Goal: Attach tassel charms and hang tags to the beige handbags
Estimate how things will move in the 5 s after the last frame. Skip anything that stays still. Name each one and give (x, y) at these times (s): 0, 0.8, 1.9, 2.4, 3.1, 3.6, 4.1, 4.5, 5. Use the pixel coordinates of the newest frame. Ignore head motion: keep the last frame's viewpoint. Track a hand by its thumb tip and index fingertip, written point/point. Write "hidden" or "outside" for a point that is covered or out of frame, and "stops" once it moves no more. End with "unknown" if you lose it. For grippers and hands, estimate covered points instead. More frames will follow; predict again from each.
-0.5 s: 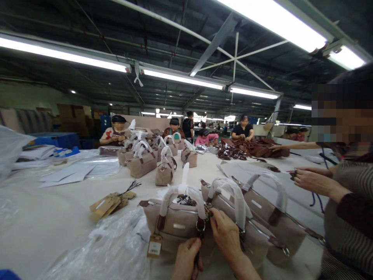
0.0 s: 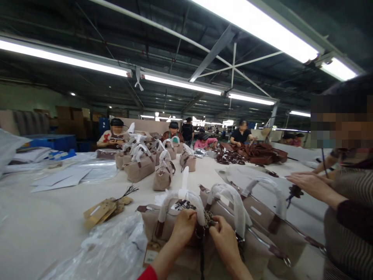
leopard tassel charm with dark cord: (207, 222) (203, 236) (192, 247) (196, 248) (203, 249) (202, 260) (201, 259) (201, 257) (204, 253)
left hand: (194, 216)/(200, 221) (201, 223)/(205, 219) unknown
right hand: (214, 228)/(211, 220) (208, 230)/(204, 226) (202, 243)/(201, 246) unknown

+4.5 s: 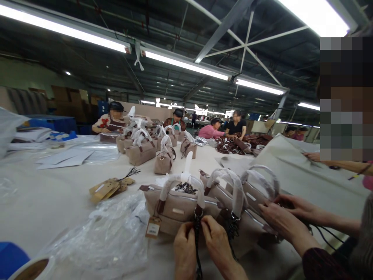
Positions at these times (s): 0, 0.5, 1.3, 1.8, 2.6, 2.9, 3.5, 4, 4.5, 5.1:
left hand: (194, 227)/(194, 224) (193, 223)/(195, 222) (196, 222)/(196, 217) (196, 222)/(196, 217) (198, 222)/(196, 218) (198, 223)/(198, 219) (195, 215)/(198, 220) (192, 217)/(195, 220) (196, 221)/(196, 222) (197, 223)/(196, 222)

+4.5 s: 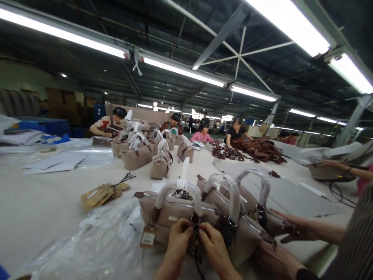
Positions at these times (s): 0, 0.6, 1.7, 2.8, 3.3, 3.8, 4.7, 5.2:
leopard tassel charm with dark cord: (195, 240) (194, 240) (191, 235) (197, 232) (199, 231) (200, 230) (197, 233) (194, 234)
left hand: (193, 229)/(193, 229) (193, 231)/(192, 229) (185, 215)/(185, 219) (191, 220)/(192, 224) unknown
right hand: (198, 230)/(195, 234) (199, 230)/(197, 237) (205, 238)/(203, 235) (198, 217)/(198, 223) unknown

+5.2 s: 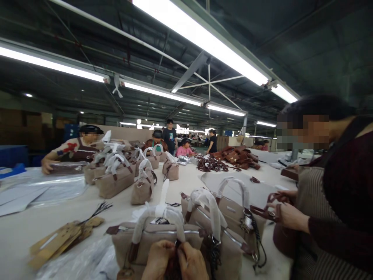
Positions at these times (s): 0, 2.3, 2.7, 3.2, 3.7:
leopard tassel charm with dark cord: (175, 263) (184, 262) (181, 265) (175, 271) (175, 271)
left hand: (176, 248)/(174, 252) (178, 251)/(178, 252) (179, 252)/(179, 253) (176, 256)/(179, 258) (172, 262)/(177, 269)
right hand: (181, 249)/(177, 255) (197, 249)/(196, 244) (206, 249)/(204, 246) (195, 252)/(193, 254) (177, 252)/(176, 258)

